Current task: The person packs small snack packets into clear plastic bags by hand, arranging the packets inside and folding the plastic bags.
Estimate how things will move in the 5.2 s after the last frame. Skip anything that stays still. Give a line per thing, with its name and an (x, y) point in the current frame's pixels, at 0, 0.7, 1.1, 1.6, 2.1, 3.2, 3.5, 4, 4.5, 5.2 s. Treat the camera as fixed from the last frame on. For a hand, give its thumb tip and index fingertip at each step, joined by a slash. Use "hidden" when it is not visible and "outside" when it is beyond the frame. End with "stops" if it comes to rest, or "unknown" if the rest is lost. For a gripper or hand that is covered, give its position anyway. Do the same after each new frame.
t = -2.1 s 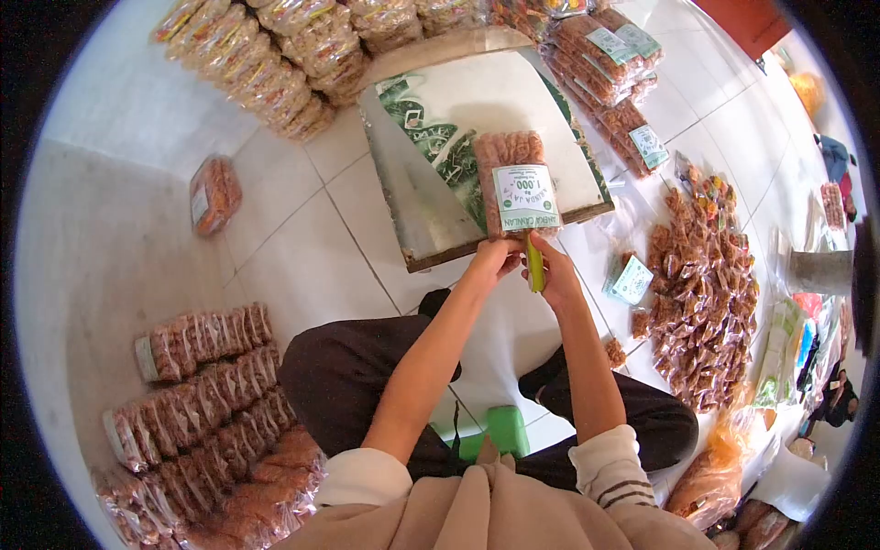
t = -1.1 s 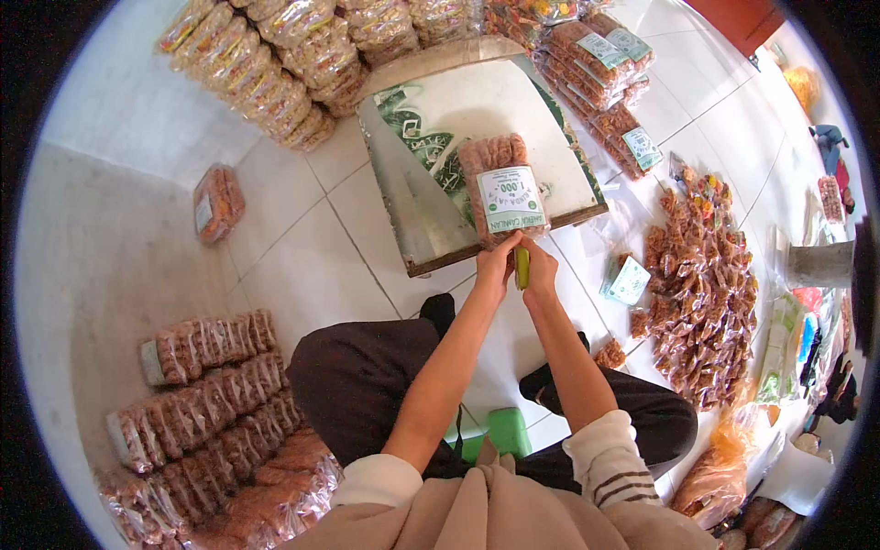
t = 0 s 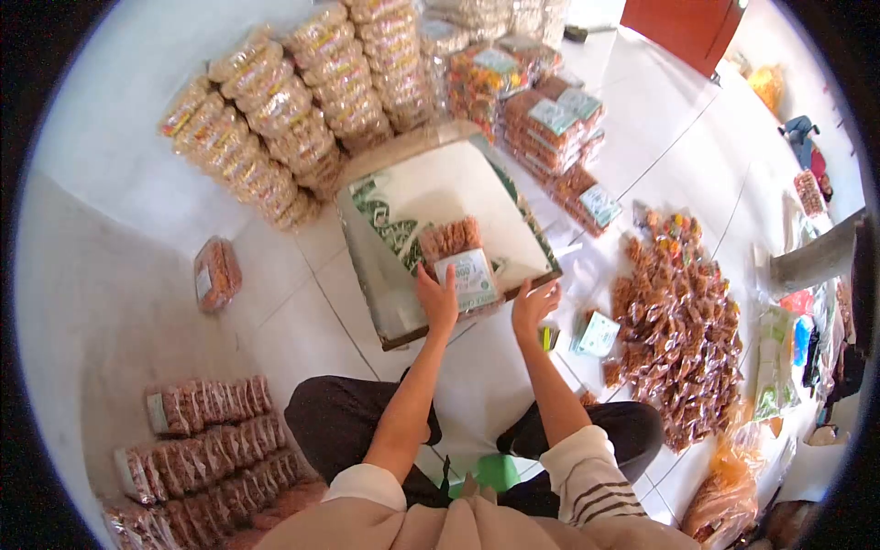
labeled bag of brown snack packets: (459, 265) (643, 255) (653, 246) (593, 190) stops
clear plastic bag: (588, 268) (588, 268) (588, 268) (588, 268) (586, 272) (720, 261) (732, 263) (444, 238) (437, 250) (470, 276)
left hand: (450, 264)/(423, 264) (657, 267)/(655, 262) (644, 232)/(639, 234) (588, 182)/(551, 186) (572, 285)/(568, 264) (700, 293)/(704, 193) (603, 319)/(607, 312) (435, 246)/(442, 251) (433, 258)/(435, 257) (466, 284)/(452, 283)
right hand: (526, 279)/(557, 278) (693, 315)/(680, 309) (671, 276)/(676, 275) (606, 212)/(616, 223) (585, 293)/(592, 281) (765, 259)/(768, 251) (854, 240)/(846, 232) (444, 294)/(449, 251) (457, 274)/(460, 267) (482, 302)/(497, 282)

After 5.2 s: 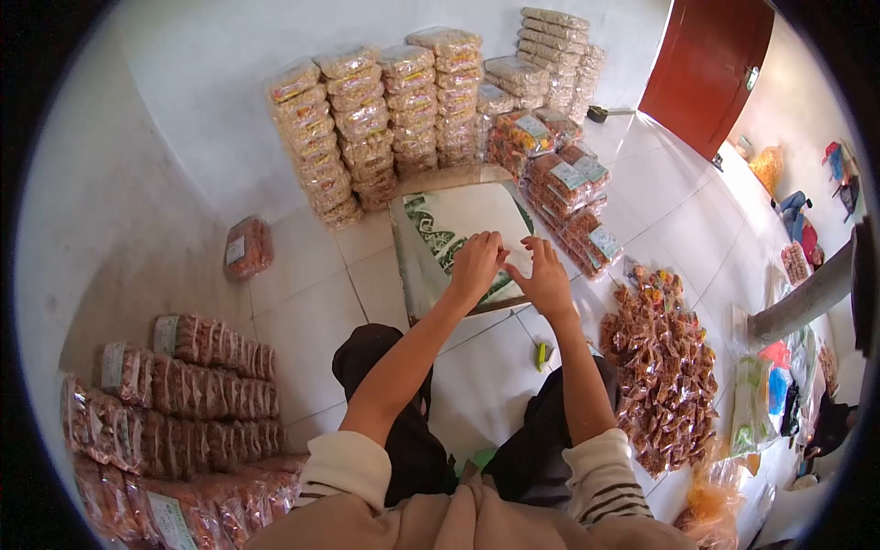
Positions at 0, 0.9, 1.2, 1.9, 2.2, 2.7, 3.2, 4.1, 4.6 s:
clear plastic bag: (506, 254) (503, 234) (481, 253) (480, 274) (464, 266) stops
bunch of small brown snack packets: hidden hidden hidden hidden hidden (645, 363) (649, 360) (544, 251) (506, 254)
left hand: (506, 252)/(497, 249) (474, 228)/(491, 205) (453, 251)/(472, 231) (536, 293)/(530, 255) (615, 342)/(617, 307) (637, 364)/(641, 351) (649, 352)/(646, 352) (529, 226)/(540, 216) (478, 221)/(487, 229)
right hand: (517, 260)/(529, 249) (547, 242)/(535, 227) (515, 250)/(507, 229) (544, 283)/(546, 267) (660, 370)/(663, 368) (641, 377)/(655, 366) (654, 370)/(661, 366) (537, 275)/(555, 235) (496, 267)/(509, 244)

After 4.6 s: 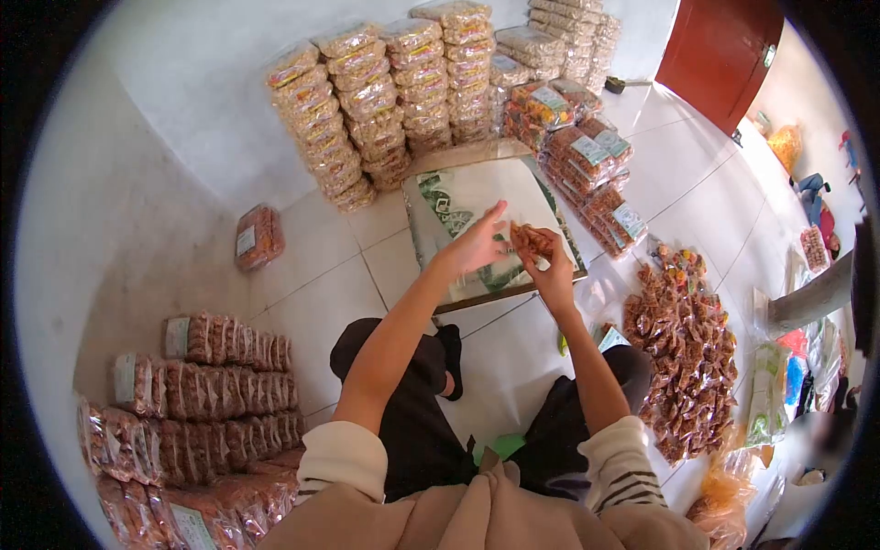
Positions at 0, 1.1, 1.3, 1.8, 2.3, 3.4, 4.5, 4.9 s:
clear plastic bag: (484, 254) (495, 242) (499, 247) (504, 254) (500, 271) (502, 255) (483, 243) (482, 248)
bunch of small brown snack packets: (531, 241) (516, 274) (519, 271) (513, 281) (502, 268) (495, 246) (464, 222) (469, 231)
left hand: (499, 205)/(509, 212) (500, 250)/(498, 249) (497, 251)/(499, 251) (508, 252)/(484, 237) (499, 265)/(472, 245) (490, 230)/(473, 235) (476, 225)/(475, 219) (548, 217)/(544, 201)
right hand: (520, 255)/(534, 230) (509, 280)/(523, 261) (512, 273)/(524, 258) (504, 280)/(512, 266) (499, 275)/(509, 257) (495, 248)/(504, 235) (481, 264)/(479, 245) (645, 344)/(642, 334)

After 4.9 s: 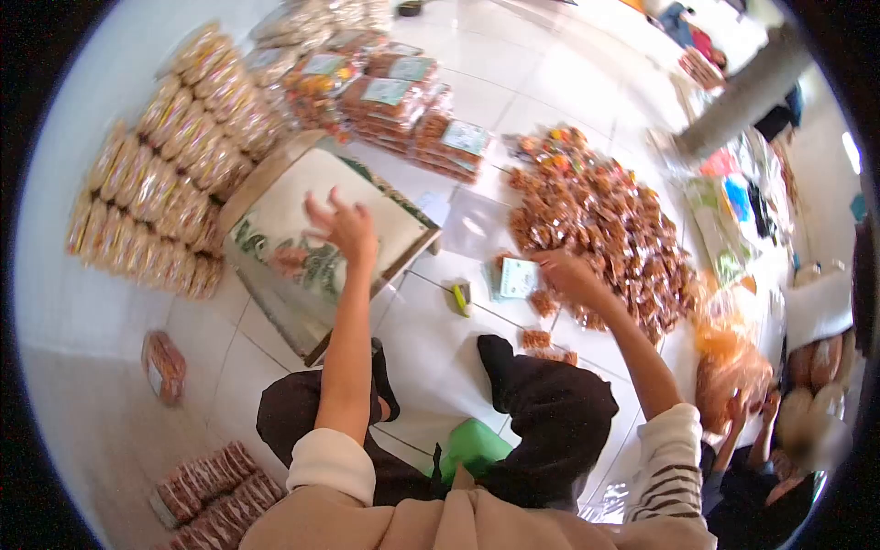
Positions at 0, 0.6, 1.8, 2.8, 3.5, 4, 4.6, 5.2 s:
clear plastic bag: (309, 264) (309, 264) (309, 264) (323, 270) (328, 271) (329, 267) (349, 266) (343, 257)
bunch of small brown snack packets: hidden (554, 273) (525, 229) (419, 289) (395, 327) (352, 281) (335, 258) (323, 251)
left hand: (350, 205)/(333, 193) (550, 278)/(538, 264) (512, 243)/(544, 202) (380, 333)/(341, 295) (372, 317)/(369, 295) (345, 303)/(335, 280) (324, 242)/(323, 239) (295, 259)/(291, 265)
right hand: (541, 277)/(532, 266) (558, 290)/(568, 268) (546, 211)/(524, 196) (406, 297)/(427, 277) (386, 335)/(399, 318) (345, 289)/(344, 262) (333, 261)/(328, 240) (324, 262)/(327, 238)

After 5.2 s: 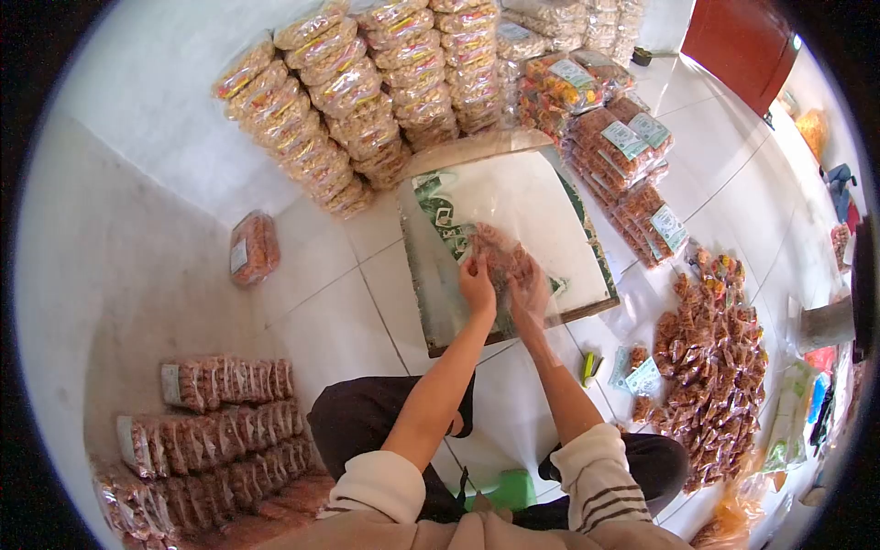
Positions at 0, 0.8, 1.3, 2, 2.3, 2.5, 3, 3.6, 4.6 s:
clear plastic bag: (512, 269) (506, 268) (498, 273) (494, 272) (493, 272) (488, 270) (495, 274) (498, 282) (502, 272)
bunch of small brown snack packets: (488, 242) (487, 240) (478, 240) (475, 239) (480, 237) (475, 237) (472, 253) (472, 258) (482, 239)
bunch of small brown snack packets: (517, 264) (498, 275) (486, 270) (487, 257) (492, 253) (488, 254) (491, 254) (492, 258) (503, 237)
left hand: (484, 253)/(472, 254) (469, 240)/(475, 247) (460, 257)/(463, 266) (480, 260)/(451, 268) (486, 260)/(455, 256) (480, 257)/(453, 252) (473, 243)/(453, 244) (470, 246)/(457, 242) (480, 255)/(471, 264)
right hand: (513, 274)/(528, 255) (497, 290)/(499, 262) (482, 284)/(490, 254) (486, 272)/(488, 242) (480, 260)/(498, 229) (482, 259)/(499, 230) (479, 262)/(492, 233) (501, 249)/(491, 237) (485, 264)/(489, 264)

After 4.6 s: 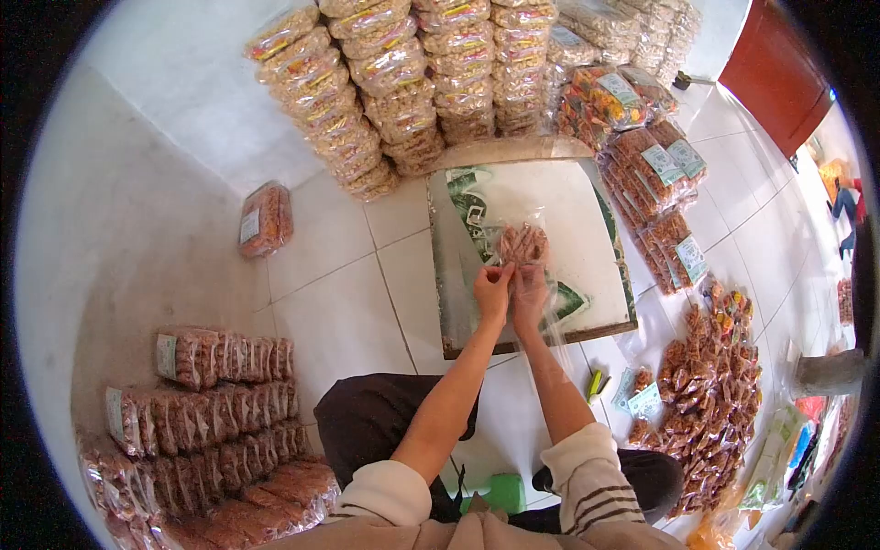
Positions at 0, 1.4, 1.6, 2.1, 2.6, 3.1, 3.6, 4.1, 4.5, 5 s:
bunch of small brown snack packets: hidden (643, 429) (653, 422) (709, 395) (691, 348) (563, 401) (552, 399) (540, 357) (533, 303) (526, 276)
left hand: (510, 262)/(499, 269) (639, 434)/(651, 415) (656, 422)/(659, 397) (717, 377)/(710, 387) (589, 329)/(578, 293) (528, 372)/(543, 343) (526, 373)/(547, 355) (538, 365)/(556, 346) (486, 246)/(475, 239) (517, 237)/(501, 234)
right hand: (514, 271)/(518, 271) (637, 438)/(647, 432) (641, 429)/(658, 421) (707, 416)/(727, 400) (692, 355)/(689, 337) (568, 402)/(567, 396) (555, 406)/(552, 394) (528, 360)/(526, 347) (534, 304)/(534, 288) (521, 277)/(522, 260)

